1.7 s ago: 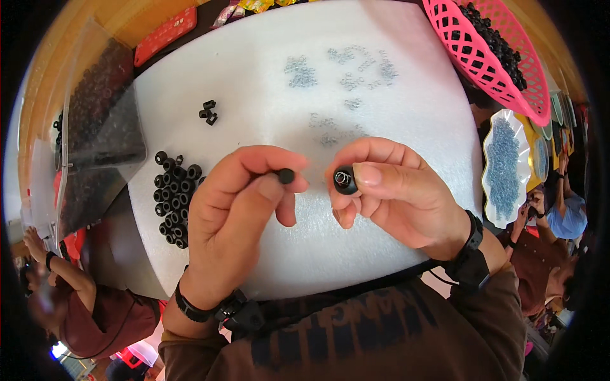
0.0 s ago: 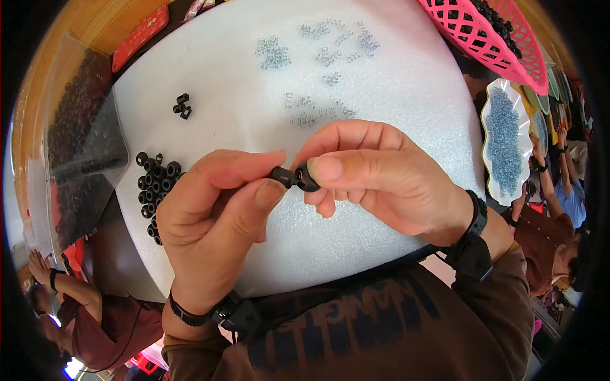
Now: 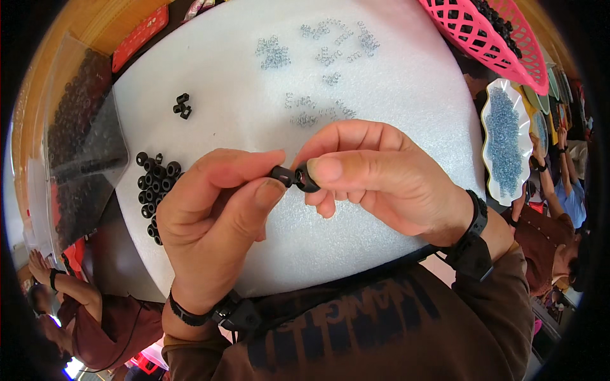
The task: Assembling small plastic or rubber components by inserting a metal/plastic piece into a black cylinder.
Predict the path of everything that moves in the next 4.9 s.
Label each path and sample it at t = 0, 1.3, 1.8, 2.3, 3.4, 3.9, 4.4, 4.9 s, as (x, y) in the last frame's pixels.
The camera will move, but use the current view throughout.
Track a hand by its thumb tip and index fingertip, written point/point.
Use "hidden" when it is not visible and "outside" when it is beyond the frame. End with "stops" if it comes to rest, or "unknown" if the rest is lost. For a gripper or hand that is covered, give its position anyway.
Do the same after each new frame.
black round cord-lock body with spring: (308, 177) (305, 186) (306, 196) (306, 200) (301, 204) (304, 196) (297, 205) (301, 201)
small black plunger: (282, 176) (286, 184) (292, 193) (291, 199) hidden hidden hidden (292, 198)
left hand: (272, 190)/(269, 158) (274, 193)/(275, 169) (284, 218)/(280, 165) (299, 215)/(284, 165) (269, 215)/(290, 173) (301, 209)/(291, 164) (300, 210)/(282, 175) (286, 204)/(275, 171)
right hand: (326, 160)/(296, 162) (319, 207)/(307, 179) (326, 201)/(309, 178) (328, 209)/(312, 179) (315, 199)/(293, 196) (320, 184)/(287, 189) (311, 203)/(290, 199) (312, 210)/(289, 208)

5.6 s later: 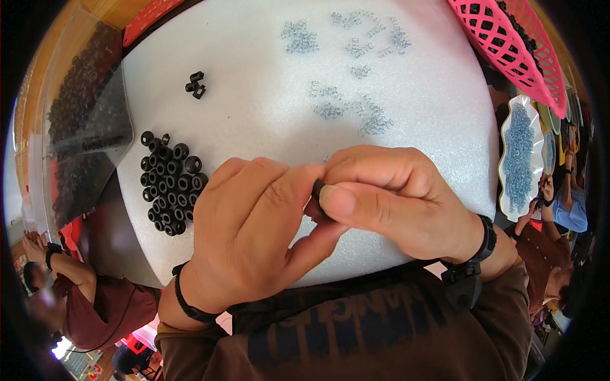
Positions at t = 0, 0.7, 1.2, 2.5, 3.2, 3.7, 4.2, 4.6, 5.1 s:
black round cord-lock body with spring: (321, 195) (333, 209) (335, 214) (330, 202) (326, 206) (326, 208) (326, 217) (302, 237) (299, 229)
small black plunger: (317, 188) (315, 201) (313, 203) hidden hidden (315, 194) (305, 201) (298, 207) (287, 215)
left hand: (311, 212)/(318, 170) (285, 217)/(312, 172) (286, 219)/(303, 174) (309, 208)/(308, 171) (312, 206)/(315, 171) (323, 214)/(317, 165) (303, 204)/(314, 191) (302, 212)/(282, 224) (243, 189)/(253, 234)
right hand: (334, 207)/(324, 218) (333, 233)/(322, 199) (335, 245)/(322, 205) (341, 220)/(321, 214) (341, 208)/(318, 211) (352, 187)/(311, 221) (350, 192)/(316, 224) (322, 227)/(308, 248) (325, 213)/(301, 236)

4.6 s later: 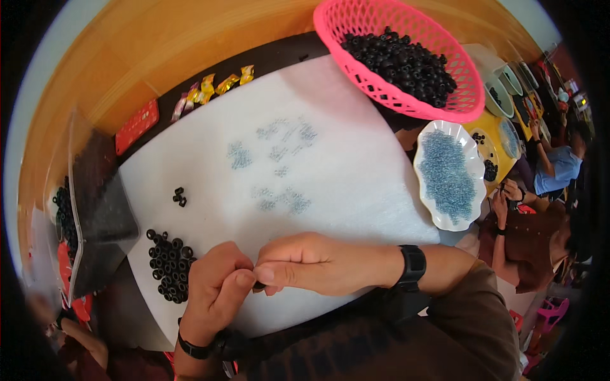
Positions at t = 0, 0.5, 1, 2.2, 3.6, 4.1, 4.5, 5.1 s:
black round cord-lock body: (194, 260) (194, 260) (194, 260) (248, 274) (291, 286) (288, 284) (283, 289) (262, 284)
small metal spring: hidden hidden hidden hidden (265, 247) (277, 288) hidden hidden
left hand: (254, 268)/(248, 279) (217, 258)/(230, 286) (225, 314)/(223, 319) (234, 281)/(223, 270) (256, 257)/(251, 252) (259, 295)/(260, 284) (260, 295)/(260, 287) (239, 298)/(234, 282)
right hand: (264, 273)/(267, 292) (259, 264)/(258, 283) (450, 34)/(418, 17) (246, 277)/(233, 271) (292, 296)/(283, 284) (290, 296)/(283, 284) (283, 297)/(276, 290) (265, 300)/(247, 281)

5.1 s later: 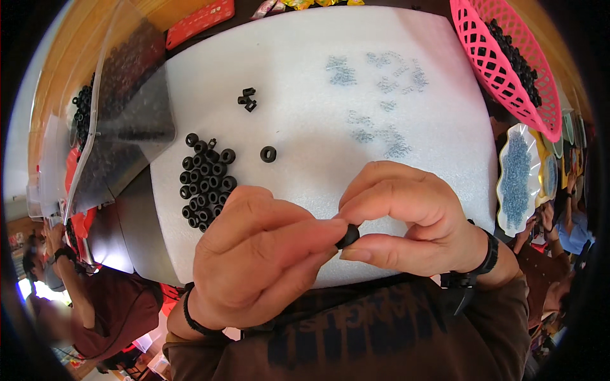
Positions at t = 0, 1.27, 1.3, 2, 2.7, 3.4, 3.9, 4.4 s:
black round cord-lock body: (348, 236) (377, 194) (377, 193) (372, 192) (362, 195) (365, 199) (363, 196) (367, 203)
small black plunger: (251, 106) (259, 109) (265, 114) (350, 195) (351, 197) (353, 199) (352, 194) hidden
left hand: (311, 249)/(326, 229) (254, 119)/(249, 112) (255, 122)/(250, 115) (335, 217)/(340, 186) (323, 202)/(349, 186) (343, 216)/(345, 186) (337, 212)/(339, 180) (344, 211)/(360, 176)
right hand: (353, 258)/(341, 230) (381, 213)/(371, 193) (382, 211)/(372, 192) (376, 212)/(365, 190) (357, 207)/(362, 193) (360, 219)/(359, 190) (365, 213)/(360, 193) (372, 221)/(361, 202)

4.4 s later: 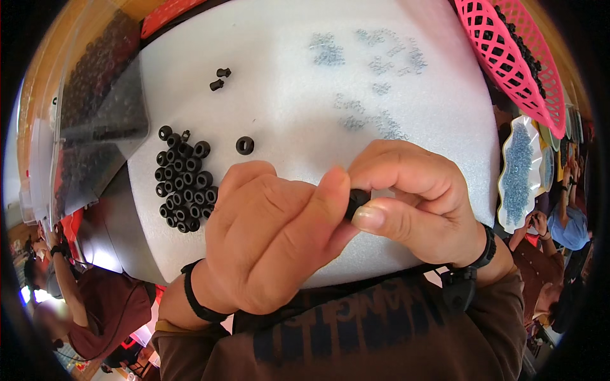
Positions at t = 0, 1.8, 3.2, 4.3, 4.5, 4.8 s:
black round cord-lock body: (357, 203) (348, 226) (346, 231) (351, 214) (354, 222) (352, 228)
left hand: (331, 209)/(349, 173) (345, 217)/(313, 208) (352, 235)/(331, 222) (349, 201)/(327, 213) (352, 215)/(324, 215) (333, 214)/(322, 219)
right hand: (362, 225)/(350, 202) (349, 207)/(362, 225) (350, 207)/(362, 232) (364, 189)/(340, 214) (363, 196)/(338, 221) (370, 215)/(347, 225)

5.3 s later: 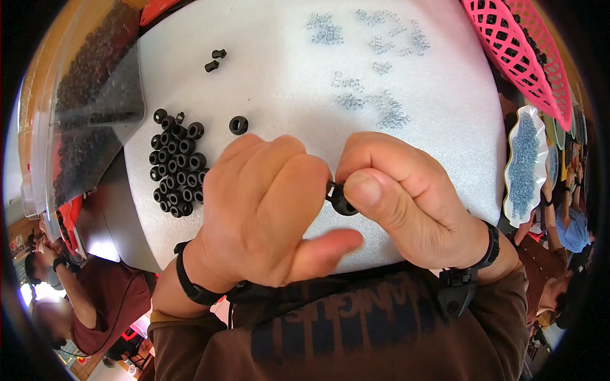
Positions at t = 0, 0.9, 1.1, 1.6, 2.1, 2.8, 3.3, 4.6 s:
black round cord-lock body: (344, 200) (345, 198) (346, 199) (341, 201) (343, 192) (347, 192) (346, 188) (340, 190)
left hand: (351, 226)/(307, 181) (351, 208)/(306, 174) (354, 206)/(310, 170) (310, 200)/(314, 188) (350, 201)/(313, 169) (349, 195)/(312, 160) (338, 190)/(305, 167) (353, 201)/(325, 134)
right hand: (355, 187)/(347, 195) (357, 173)/(356, 204) (353, 175)/(355, 203) (345, 182)/(354, 208) (356, 169)/(350, 200) (361, 169)/(336, 191) (362, 165)/(336, 181) (371, 181)/(326, 178)

